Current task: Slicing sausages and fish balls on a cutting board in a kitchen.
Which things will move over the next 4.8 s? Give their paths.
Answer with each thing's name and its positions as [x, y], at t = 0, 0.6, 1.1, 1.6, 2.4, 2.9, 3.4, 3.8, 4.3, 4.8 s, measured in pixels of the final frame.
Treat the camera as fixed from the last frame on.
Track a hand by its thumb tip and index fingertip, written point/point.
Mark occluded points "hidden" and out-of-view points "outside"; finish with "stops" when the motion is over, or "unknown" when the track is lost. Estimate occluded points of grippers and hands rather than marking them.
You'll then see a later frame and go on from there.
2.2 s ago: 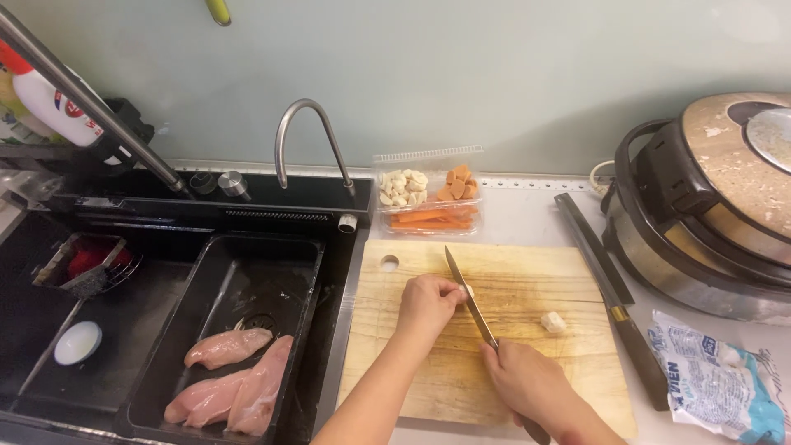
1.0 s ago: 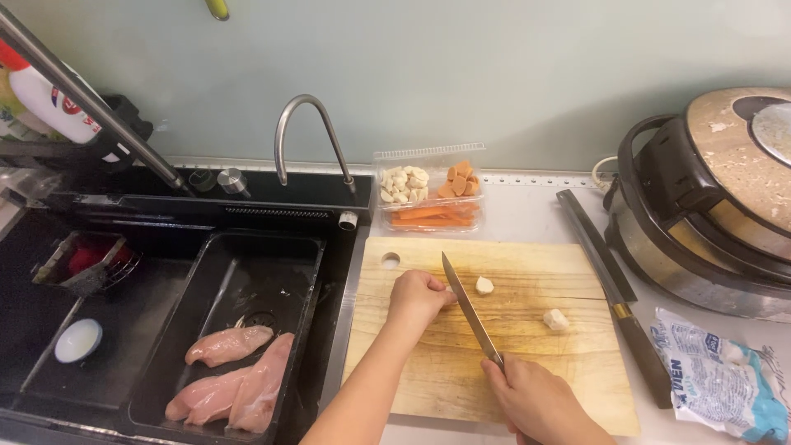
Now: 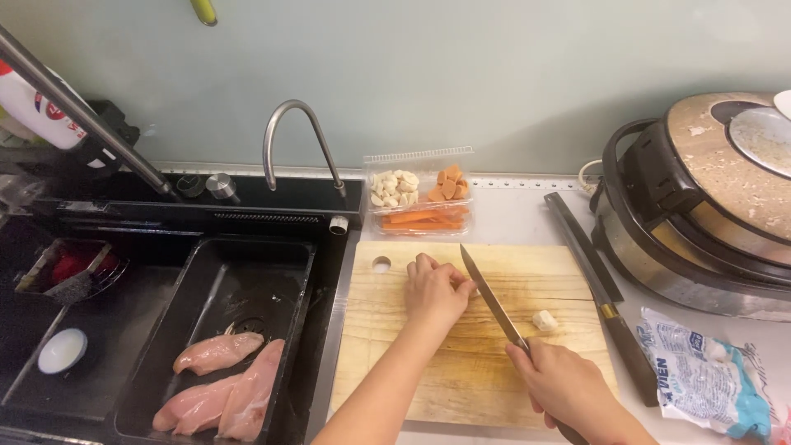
knife with brown wooden handle: [514, 336] [504, 338] [500, 337] [490, 345] [533, 318] [536, 322] [552, 315] [570, 307] [516, 339] [502, 343]
white fish ball: hidden hidden [447, 290] [444, 300] [465, 296] [477, 294] [420, 184] hidden hidden hidden
white fish ball: [544, 321] [544, 321] [544, 321] [544, 321] [544, 321] [544, 321] [544, 321] [537, 321] [474, 292] [466, 291]
left hand: [472, 285]/[460, 285] [473, 291]/[462, 289] [441, 291]/[436, 284] [445, 304]/[437, 296] [476, 305]/[483, 302] [485, 298]/[486, 291] [420, 181]/[421, 172] [537, 328]/[533, 308] [478, 297]/[465, 290] [469, 295]/[456, 295]
right hand: [509, 347]/[524, 379] [502, 350]/[513, 374] [502, 354]/[516, 382] [490, 358]/[505, 384] [531, 332]/[540, 357] [531, 340]/[538, 342] unknown

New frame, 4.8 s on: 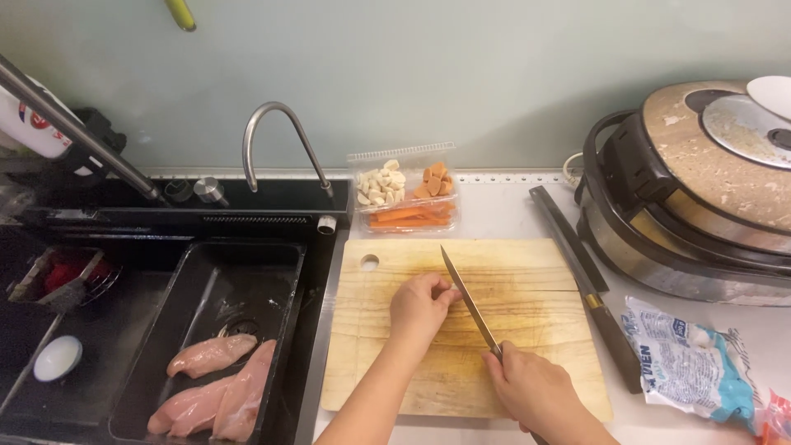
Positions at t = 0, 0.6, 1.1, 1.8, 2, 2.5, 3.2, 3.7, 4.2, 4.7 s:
knife with brown wooden handle: [489, 340] [499, 356] [481, 344] [463, 337] [484, 357] [516, 325] [518, 353] [518, 356] [517, 316] [503, 314]
white fish ball: [454, 289] [441, 285] [440, 289] [441, 292] [431, 285] [427, 282] [423, 277] [423, 277] [436, 278] [449, 278]
cut fish ball half: hidden hidden hidden [444, 296] [474, 321] [474, 321] [480, 310] [483, 296] [471, 290] [444, 275]
left hand: [457, 293]/[444, 294] [444, 288]/[437, 285] [442, 290]/[437, 288] [437, 293]/[430, 292] [431, 285]/[425, 285] [455, 297]/[450, 284] [484, 315]/[469, 311] [475, 309]/[464, 301] [480, 300]/[456, 277] [450, 282]/[457, 278]
right hand: [487, 353]/[504, 375] [501, 369]/[514, 393] [479, 358]/[492, 383] [463, 351]/[481, 391] [483, 371]/[507, 407] [515, 343]/[532, 371] [515, 368]/[533, 397] [518, 372]/[542, 389] [517, 336]/[533, 353] [508, 334]/[510, 345]

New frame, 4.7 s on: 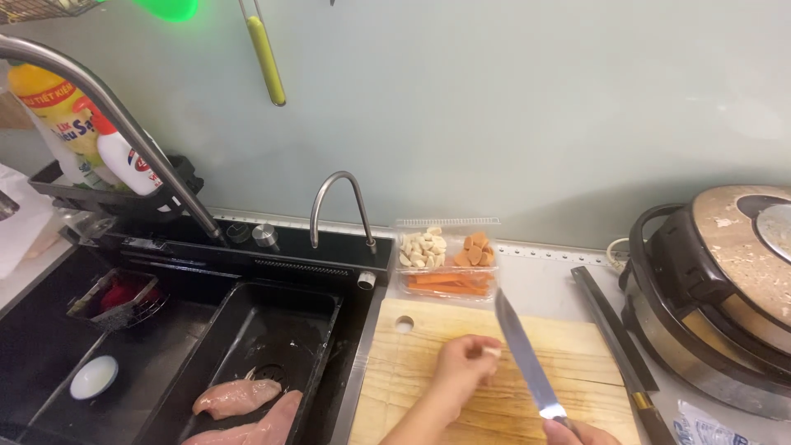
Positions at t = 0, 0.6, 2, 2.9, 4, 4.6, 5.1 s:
knife with brown wooden handle: [545, 399] [523, 370] [519, 388] stops
plastic sausage package: hidden hidden outside [557, 407] [498, 341] [468, 331] [455, 355]
left hand: [493, 358]/[500, 353] [443, 289]/[447, 290] outside [506, 379]/[524, 375] [457, 333]/[459, 279] [425, 303]/[434, 269] [397, 339]/[402, 319]
right hand: [549, 422]/[551, 436] [520, 392]/[526, 410] outside [628, 395]/[590, 402] [589, 383]/[575, 360] [532, 393]/[536, 354] [532, 365]/[534, 368]

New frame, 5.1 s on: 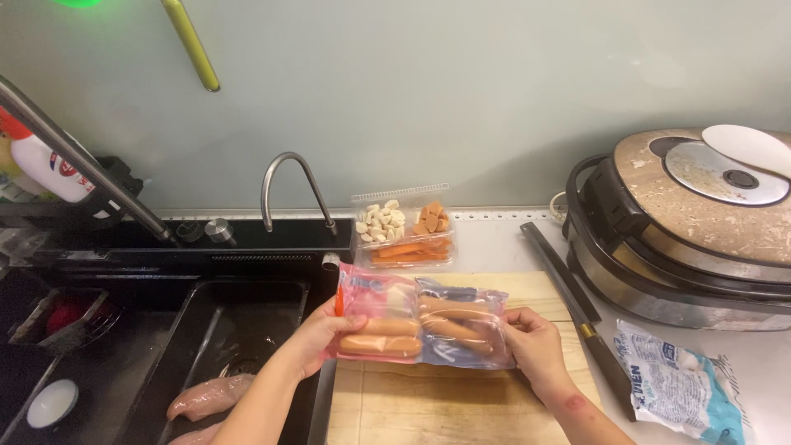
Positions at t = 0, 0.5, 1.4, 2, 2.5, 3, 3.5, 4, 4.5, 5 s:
plastic sausage package: [423, 321] [409, 324] [380, 321] [378, 315] [375, 319] [344, 306] [449, 293] [665, 353] [722, 396] [722, 396]
orange sausage: hidden hidden [485, 307] [531, 285] stops
orange sausage: hidden hidden [404, 313] [400, 306] [386, 313] [435, 314] [467, 300] [511, 281] [511, 281] [493, 280]
left hand: [366, 316]/[370, 297] [360, 324]/[364, 306] [333, 321]/[334, 309] [340, 324]/[339, 308] [341, 325]/[339, 310] [300, 314]/[303, 311] [397, 298]/[397, 289] [616, 374]/[584, 345] [492, 305]/[495, 284] [482, 283]/[485, 277]
right hand: [495, 319]/[497, 322] [465, 358]/[468, 335] [503, 331]/[501, 306] [437, 327]/[434, 306] [419, 339]/[416, 298] [467, 331]/[462, 308] [499, 330]/[518, 273] [698, 350]/[669, 354] [697, 348]/[713, 328] [500, 377]/[497, 339]

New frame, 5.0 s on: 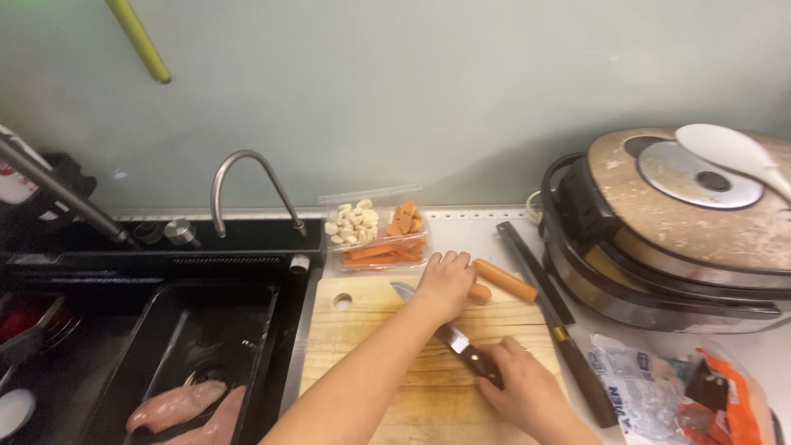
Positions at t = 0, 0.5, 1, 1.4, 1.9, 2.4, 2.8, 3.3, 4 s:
knife with brown wooden handle: [452, 337] [470, 343] [463, 354] [457, 358] [456, 357] [434, 358] [420, 341] [452, 376] [423, 349]
orange sausage: [467, 288] [473, 292] [403, 333] [410, 322] [399, 325] [396, 323] [393, 328] [388, 345] [381, 351]
left hand: [463, 285]/[467, 279] [475, 309]/[481, 292] [420, 317]/[406, 312] [419, 312]/[407, 311] [405, 312]/[396, 314] [396, 307]/[389, 309] stops
right hand: [479, 383]/[477, 343] [494, 377]/[495, 349] [470, 380]/[478, 372] [464, 385]/[478, 374] [460, 381]/[474, 374] [439, 383]/[451, 375] [425, 363]/[441, 364] [460, 401]/[476, 396] [430, 369]/[446, 369]

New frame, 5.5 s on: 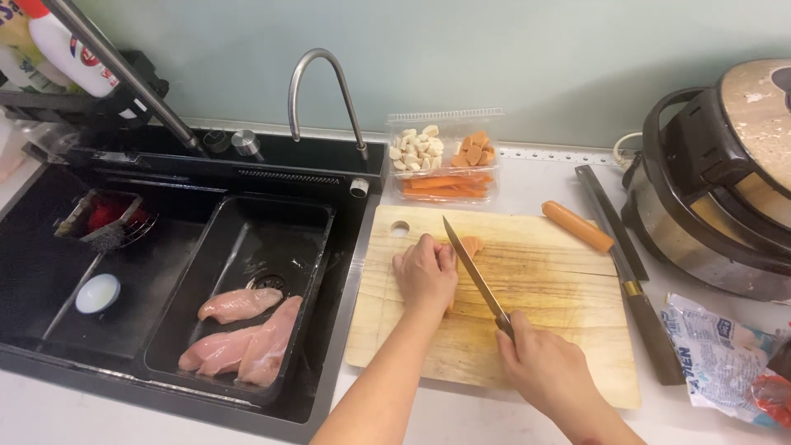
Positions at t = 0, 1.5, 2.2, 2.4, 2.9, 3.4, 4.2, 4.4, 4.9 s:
knife with brown wooden handle: [497, 310] [473, 284] [495, 308] [492, 310] [487, 327] [495, 311] [507, 342] [506, 317] [476, 293]
right hand: [501, 335]/[518, 335] [478, 304]/[493, 312] [499, 332]/[515, 329] [495, 332]/[511, 330] [493, 350]/[507, 345] [499, 337]/[516, 339] [512, 368]/[527, 368] [509, 342]/[526, 343] [481, 315]/[494, 323]

